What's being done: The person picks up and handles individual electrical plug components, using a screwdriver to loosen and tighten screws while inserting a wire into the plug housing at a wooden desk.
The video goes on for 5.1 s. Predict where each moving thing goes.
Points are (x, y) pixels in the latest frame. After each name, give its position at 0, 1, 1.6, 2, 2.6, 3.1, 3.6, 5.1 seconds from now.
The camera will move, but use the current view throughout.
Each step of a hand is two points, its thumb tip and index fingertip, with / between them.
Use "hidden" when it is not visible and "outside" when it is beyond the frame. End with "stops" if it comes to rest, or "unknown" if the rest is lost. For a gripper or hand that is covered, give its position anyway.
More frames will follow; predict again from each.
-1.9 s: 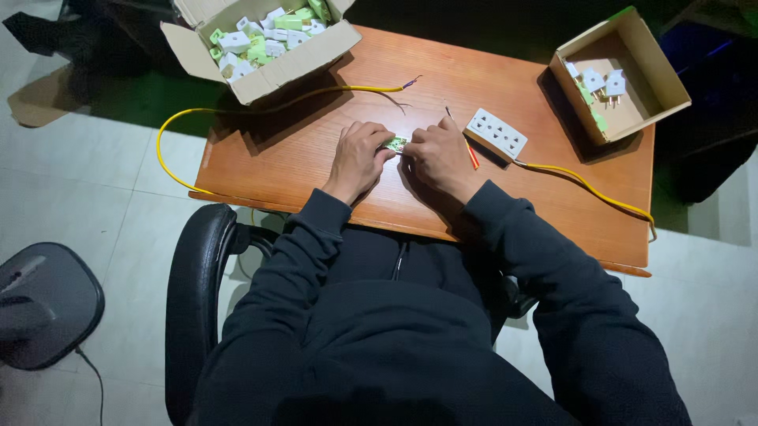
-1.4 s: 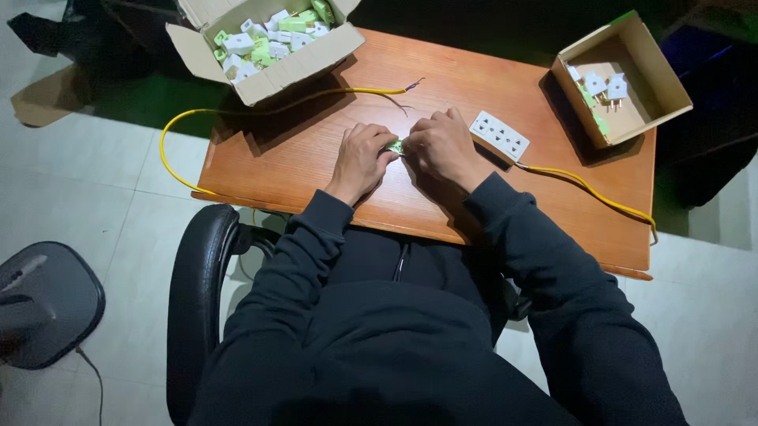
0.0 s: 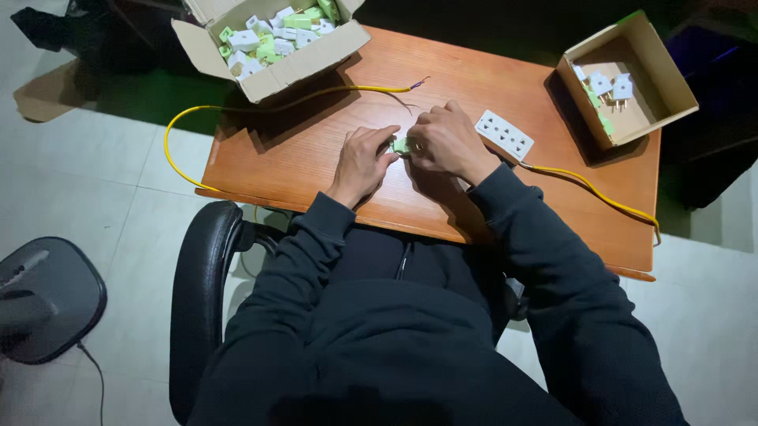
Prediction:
green electrical plug: (400, 147) (395, 144) (400, 150) (405, 153) (420, 152) (402, 133) (404, 137) (409, 141)
yellow and red screwdriver: (470, 140) (470, 140) (470, 140) (470, 140) (469, 139) (468, 139) (472, 165) (451, 158)
left hand: (396, 158)/(400, 129) (395, 160)/(393, 132) (398, 158)/(397, 145) (400, 163)/(399, 150) (414, 160)/(415, 149) (410, 141)/(401, 133) (413, 149)/(400, 139) (417, 156)/(407, 148)
right hand: (413, 163)/(418, 144) (410, 157)/(416, 145) (407, 157)/(405, 146) (405, 163)/(406, 143) (441, 154)/(434, 123) (476, 158)/(474, 142) (477, 173)/(490, 168) (437, 173)/(467, 152)

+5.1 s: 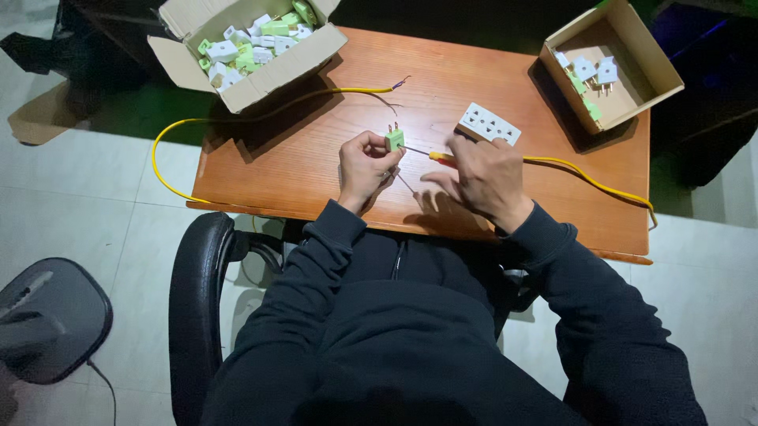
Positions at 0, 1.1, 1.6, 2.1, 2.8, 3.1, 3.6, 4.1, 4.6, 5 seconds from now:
right hand: (424, 170)/(452, 147) (426, 165)/(444, 139) (426, 166)/(448, 139) (424, 170)/(446, 132) (430, 161)/(454, 153) (423, 167)/(447, 150) (425, 163)/(450, 156) (433, 163)/(448, 159) (433, 167)/(443, 154) (432, 161)/(453, 157)

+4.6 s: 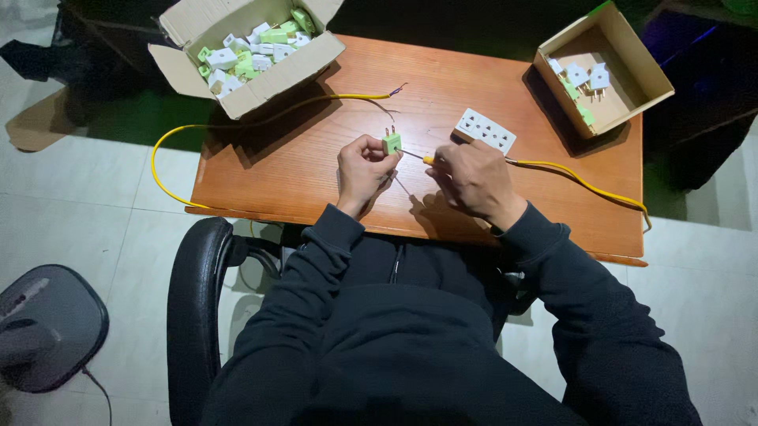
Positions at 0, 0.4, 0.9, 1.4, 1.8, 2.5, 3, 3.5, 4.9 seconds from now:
green electrical plug: (392, 143) (391, 142) (393, 144) (393, 145) (393, 145) (385, 134) (413, 152) (502, 99) (600, 107)
left hand: (398, 156)/(390, 148) (400, 157)/(390, 148) (399, 157)/(391, 149) (396, 156)/(388, 147) (394, 156)/(388, 148) (387, 145)/(380, 134) (404, 159)/(401, 136) (400, 154)/(396, 142) (364, 125)/(361, 109)
right hand: (430, 171)/(440, 159) (429, 165)/(450, 161) (431, 172)/(440, 157) (433, 170)/(444, 170) (428, 174)/(443, 173) (421, 173)/(424, 161) (419, 159)/(423, 141) (515, 99)/(512, 102) (480, 175)/(472, 164)

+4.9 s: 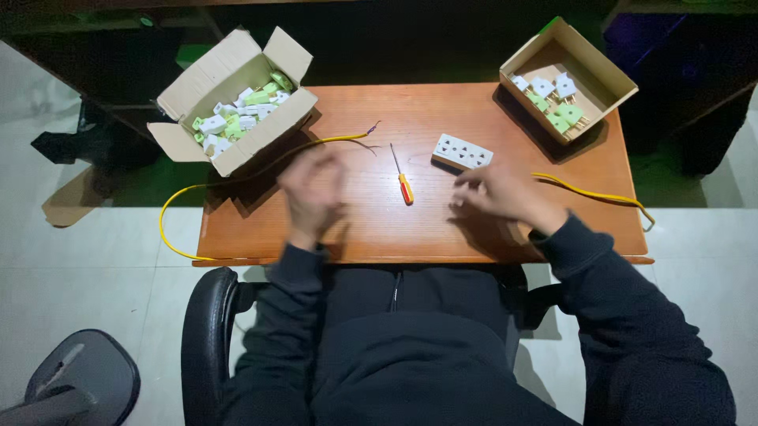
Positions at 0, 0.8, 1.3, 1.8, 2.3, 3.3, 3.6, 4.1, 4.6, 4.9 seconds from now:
yellow and red screwdriver: (402, 179) (402, 179) (402, 179) (402, 179) (403, 182) (413, 173) (416, 177) stops
green electrical plug: hidden hidden (344, 133) (377, 160) (388, 167) (391, 169) (396, 171) stops
left hand: (343, 165)/(338, 151) (259, 93)/(261, 95) (351, 137)/(345, 130) (373, 166)/(373, 150) (386, 175)/(386, 168) (391, 178)/(391, 172) (394, 179)/(395, 175) (395, 181)/(395, 179) stops
right hand: (463, 195)/(455, 186) (435, 232)/(436, 225) (435, 234)/(438, 225) (430, 226)/(428, 209) (410, 223)/(403, 191) (417, 174)/(422, 171) (416, 179)/(420, 176) (414, 180)/(410, 174) (417, 189)/(420, 171) (416, 183)/(418, 173)

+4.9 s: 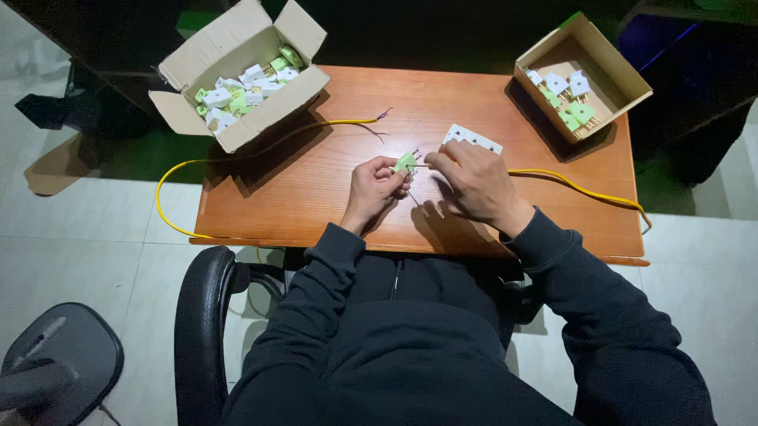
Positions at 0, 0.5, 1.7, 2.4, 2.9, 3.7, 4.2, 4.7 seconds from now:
yellow and red screwdriver: (436, 167) (436, 169) (434, 170) (433, 171) (432, 173) (434, 173) (435, 173) (428, 185)
right hand: (428, 172)/(430, 162) (437, 170)/(423, 150) (434, 174)/(422, 154) (435, 185)/(421, 157) (440, 182)/(420, 153) (426, 188)/(422, 147) (436, 178)/(428, 166) (419, 206)/(408, 197)

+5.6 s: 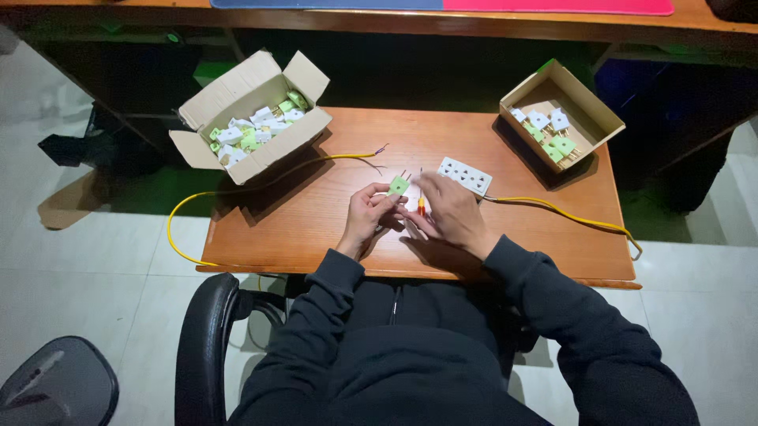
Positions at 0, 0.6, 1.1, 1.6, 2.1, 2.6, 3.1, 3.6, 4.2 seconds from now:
green electrical plug: (399, 186) (402, 189) (402, 187) (388, 182) (388, 185) (379, 190) stops
left hand: (397, 195)/(396, 190) (399, 190)/(399, 190) (401, 189)/(401, 191) (385, 182)/(388, 183) (384, 186)/(387, 186) (370, 189)/(373, 181) (375, 193)/(374, 183) (383, 197)/(376, 185) (384, 199)/(375, 186)
right hand: (409, 214)/(411, 182) (401, 206)/(402, 177) (404, 204)/(403, 172) (409, 217)/(409, 196) (411, 204)/(412, 190) (401, 230)/(400, 227) (408, 208)/(406, 197) (410, 203)/(413, 197) (407, 207)/(413, 200)

